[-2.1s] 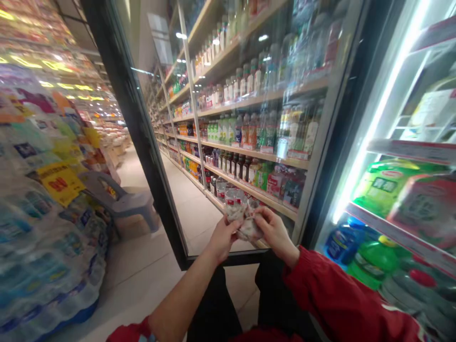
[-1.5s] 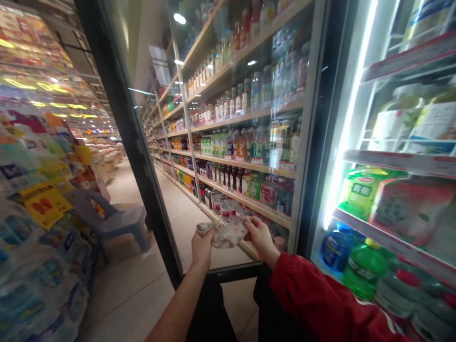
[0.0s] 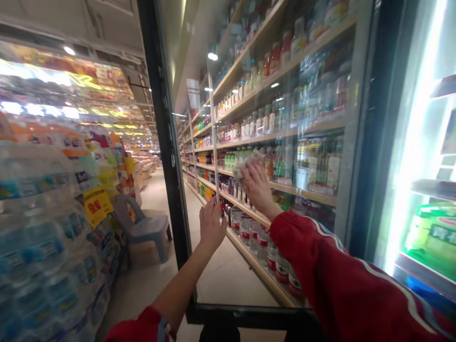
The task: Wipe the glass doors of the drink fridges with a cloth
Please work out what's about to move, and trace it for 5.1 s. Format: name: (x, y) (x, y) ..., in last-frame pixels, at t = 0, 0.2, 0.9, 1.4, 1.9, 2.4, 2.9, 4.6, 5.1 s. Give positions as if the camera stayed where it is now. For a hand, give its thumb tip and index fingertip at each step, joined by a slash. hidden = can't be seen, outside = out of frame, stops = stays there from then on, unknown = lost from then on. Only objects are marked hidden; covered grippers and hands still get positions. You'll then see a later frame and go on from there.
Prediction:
grayish-white cleaning cloth: (247, 167) (226, 195) (283, 167) (302, 182) (339, 192) (340, 203) (326, 197) (252, 207) (249, 213)
left hand: (223, 218)/(223, 204) (217, 218)/(216, 204) (236, 206)/(233, 190) (248, 207)/(249, 192) (250, 209)/(249, 192) (252, 217)/(252, 202) (253, 224)/(255, 209) (257, 221)/(265, 208) (252, 228)/(260, 214)
right hand: (243, 183)/(239, 172) (228, 207)/(219, 199) (271, 181)/(270, 170) (291, 196)/(289, 183) (323, 201)/(327, 187) (326, 210)/(331, 197) (315, 208)/(318, 193) unknown

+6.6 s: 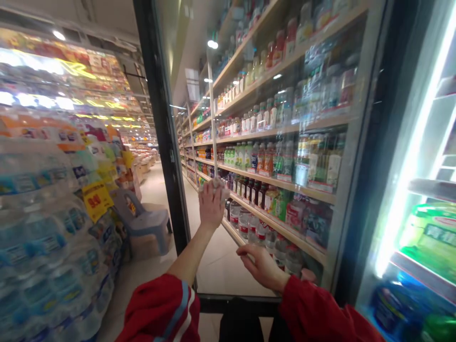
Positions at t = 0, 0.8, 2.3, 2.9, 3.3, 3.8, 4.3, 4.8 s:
grayish-white cleaning cloth: (215, 189) (224, 159) (265, 171) (291, 164) (281, 154) (293, 163) (294, 170) (285, 167)
left hand: (222, 199)/(219, 185) (235, 170)/(231, 156) (267, 188)/(266, 169) (248, 194)/(245, 179) (246, 194)/(245, 179) unknown
right hand: (242, 256)/(236, 254) (275, 196)/(273, 182) (267, 194)/(263, 178) (280, 178)/(283, 165) (275, 171)/(274, 158) (287, 177)/(287, 164) (289, 185)/(287, 172) (279, 182)/(278, 169)

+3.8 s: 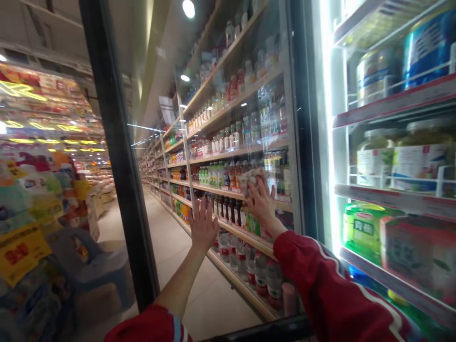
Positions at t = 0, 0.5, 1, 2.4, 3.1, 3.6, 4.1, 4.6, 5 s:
grayish-white cleaning cloth: (252, 181) (254, 188) (246, 186) (276, 204) (264, 209) (236, 209) (200, 209) (173, 199) (170, 208)
right hand: (249, 195)/(248, 183) (252, 202)/(249, 190) (243, 201)/(240, 189) (264, 217)/(266, 204) (257, 224)/(257, 210) (232, 223)/(231, 211) (198, 229)/(194, 216) (174, 217)/(167, 204) (173, 228)/(166, 217)

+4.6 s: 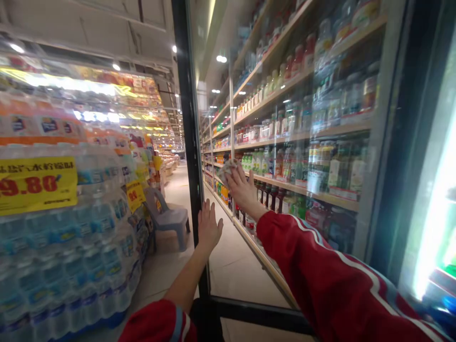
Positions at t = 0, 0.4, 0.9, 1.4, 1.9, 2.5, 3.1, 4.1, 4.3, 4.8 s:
grayish-white cleaning cloth: (230, 172) (227, 180) (210, 223) (251, 216) (271, 229) (339, 235) (334, 248) (290, 239) (281, 238) (265, 223)
left hand: (219, 218)/(214, 204) (220, 219)/(213, 203) (206, 235)/(204, 216) (230, 240)/(229, 220) (257, 252)/(261, 230) (267, 257)/(272, 237) (285, 267)/(292, 249) (271, 255)/(275, 236) (262, 254)/(265, 234) (261, 254)/(265, 237)
right hand: (230, 187)/(226, 176) (228, 196)/(223, 186) (217, 239)/(208, 234) (254, 232)/(247, 221) (275, 245)/(269, 233) (322, 245)/(329, 232) (321, 259)/(326, 244) (284, 250)/(280, 235) (282, 247)/(274, 235) (266, 236)/(261, 223)

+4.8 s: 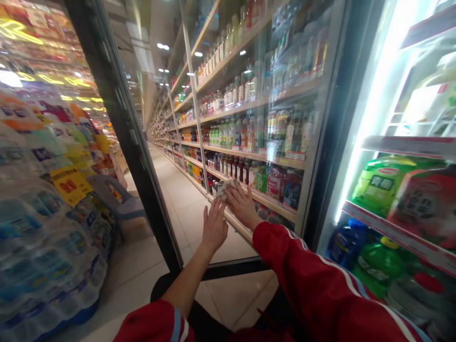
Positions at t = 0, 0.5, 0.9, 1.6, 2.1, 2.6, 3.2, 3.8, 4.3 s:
grayish-white cleaning cloth: (227, 191) (233, 186) (239, 183) (198, 202) (198, 220) (202, 228) (197, 244) (200, 206) (195, 200)
left hand: (223, 220)/(226, 204) (241, 203)/(239, 192) (236, 193)/(242, 184) (195, 212)/(200, 203) (192, 229)/(200, 220) (196, 239)/(206, 228) (192, 253)/(201, 245) (199, 220)/(196, 205) (184, 221)/(177, 205)
right hand: (227, 203)/(222, 192) (244, 205)/(241, 189) (251, 195)/(247, 180) (232, 203)/(224, 192) (229, 215)/(219, 204) (224, 225)/(213, 214) (225, 233)/(212, 222) (203, 227)/(193, 214) (193, 213)/(190, 205)

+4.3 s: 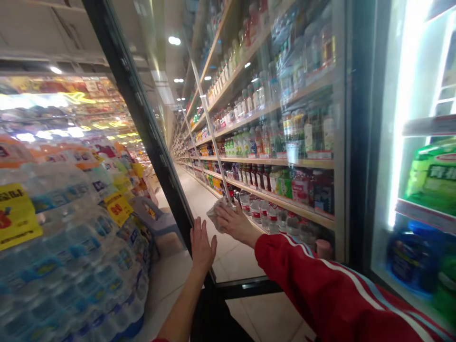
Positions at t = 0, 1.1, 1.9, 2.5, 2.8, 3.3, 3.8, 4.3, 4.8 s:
grayish-white cleaning cloth: (220, 213) (269, 200) (327, 205) (308, 211) (295, 216) (291, 219) (270, 211) (265, 201) (249, 197)
left hand: (213, 234)/(205, 220) (242, 221)/(239, 203) (264, 229)/(264, 210) (268, 242)/(270, 223) (263, 245)/(266, 225) (255, 249)/(255, 229) (250, 243)/(248, 223) (242, 236)/(239, 218) (235, 232)/(230, 214)
right hand: (221, 226)/(216, 219) (267, 211)/(261, 200) (315, 211)/(322, 198) (299, 220)/(299, 205) (289, 226)/(285, 214) (286, 230)/(280, 219) (269, 224)/(262, 214) (263, 213)/(255, 204) (249, 209)/(241, 200)

